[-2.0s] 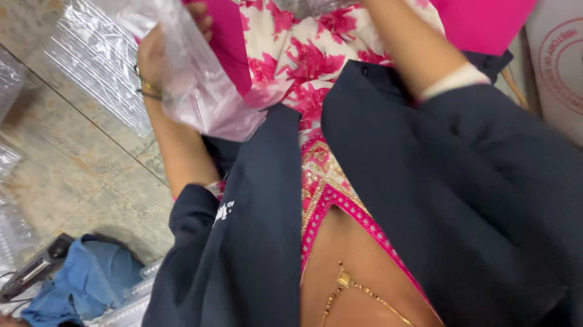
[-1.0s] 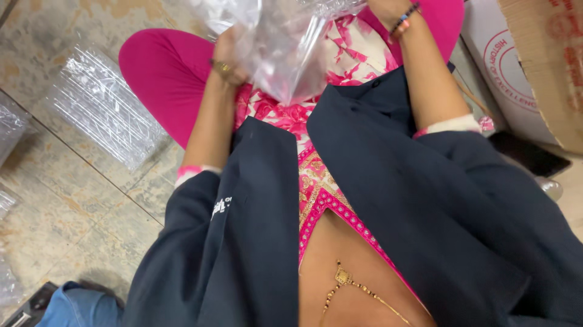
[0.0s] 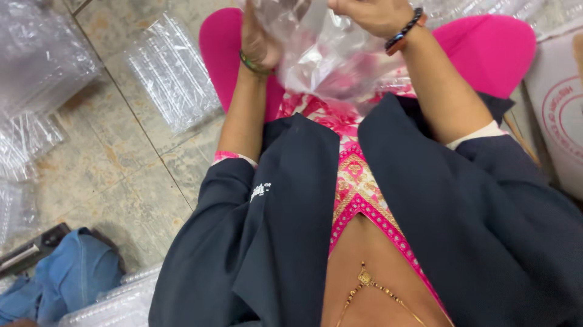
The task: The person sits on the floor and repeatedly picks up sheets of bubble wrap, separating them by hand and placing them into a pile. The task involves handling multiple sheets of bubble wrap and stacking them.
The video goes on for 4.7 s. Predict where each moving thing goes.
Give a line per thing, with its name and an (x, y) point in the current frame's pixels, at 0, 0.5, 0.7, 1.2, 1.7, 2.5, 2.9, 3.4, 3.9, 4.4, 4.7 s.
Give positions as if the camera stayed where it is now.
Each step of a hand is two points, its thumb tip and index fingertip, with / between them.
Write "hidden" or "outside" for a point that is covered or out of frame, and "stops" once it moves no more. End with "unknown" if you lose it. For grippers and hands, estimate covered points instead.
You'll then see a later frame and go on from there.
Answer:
bunch of clear plastic bags: (323, 50) (271, 77) (264, 77) (256, 100) (254, 99) (256, 97) (259, 92) (260, 74) hidden hidden hidden
left hand: (251, 0)/outside (203, 70)/(202, 54) (216, 67)/(218, 74) (226, 81)/(224, 90) (237, 82)/(232, 87) (227, 76)/(239, 80) (238, 75)/(232, 93) (221, 54)/(203, 45) (218, 23)/(226, 23) (239, 91)/(247, 102) (216, 69)/(217, 67)

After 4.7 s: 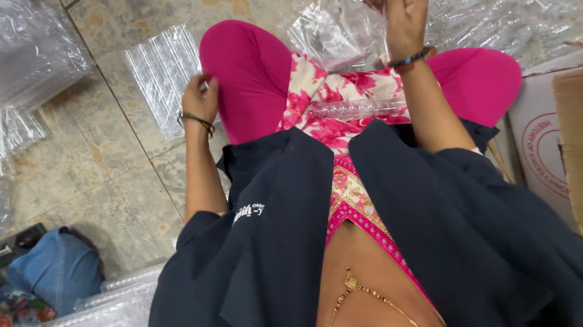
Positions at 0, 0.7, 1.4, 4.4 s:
single clear plastic bag: hidden (316, 56) (364, 18) hidden
clear ribbed plastic tubes: (355, 109) (355, 109) (355, 109) (361, 93)
left hand: (216, 78)/(216, 74) (273, 47)/(273, 41) (358, 23)/(352, 28) (324, 115)/(321, 93)

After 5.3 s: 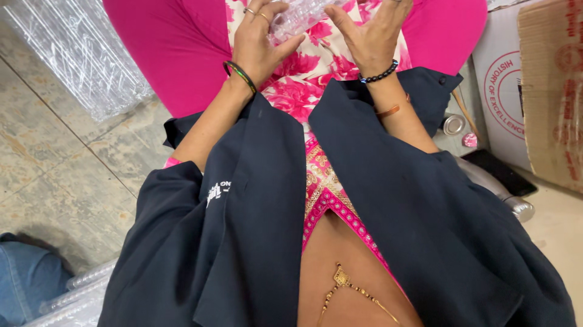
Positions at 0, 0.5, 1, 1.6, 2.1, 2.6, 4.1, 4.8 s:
clear ribbed plastic tubes: (305, 14) outside outside outside outside outside outside outside
left hand: (299, 36)/(283, 7) (303, 14)/outside unknown
right hand: (336, 15)/outside (330, 1)/outside outside outside outside outside outside outside

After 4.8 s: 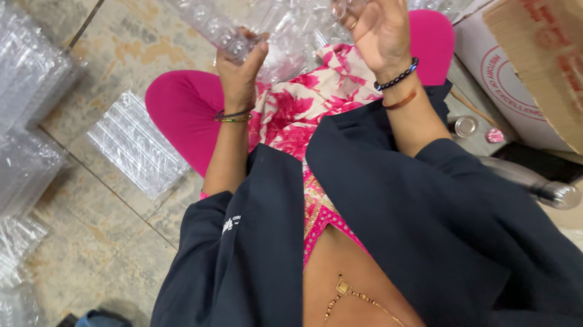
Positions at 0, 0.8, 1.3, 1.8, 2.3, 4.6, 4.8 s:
clear ribbed plastic tubes: (214, 25) (251, 46) (269, 41) (258, 34) (303, 16) hidden hidden
left hand: (264, 47)/(250, 33) (287, 64)/(274, 49) (294, 66)/(276, 55) (287, 36)/(272, 31) (245, 14)/(240, 13) (260, 36)/(261, 29) (298, 22)/(309, 15)
right hand: outside (326, 26)/(333, 2) unknown

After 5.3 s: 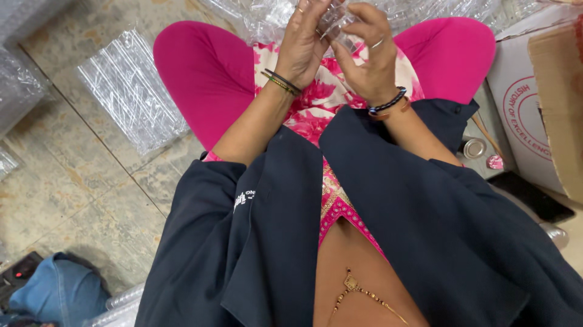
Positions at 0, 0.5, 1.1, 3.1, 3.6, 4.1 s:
clear plastic tube: (337, 23) (329, 42) (305, 15) hidden hidden hidden
left hand: (321, 3)/outside (309, 10)/(317, 5) (284, 16)/outside (307, 18)/(310, 12) (308, 7)/(318, 4) (289, 5)/(299, 9)
right hand: (336, 42)/(351, 23) (328, 59)/(339, 20) (299, 33)/(308, 3) unknown

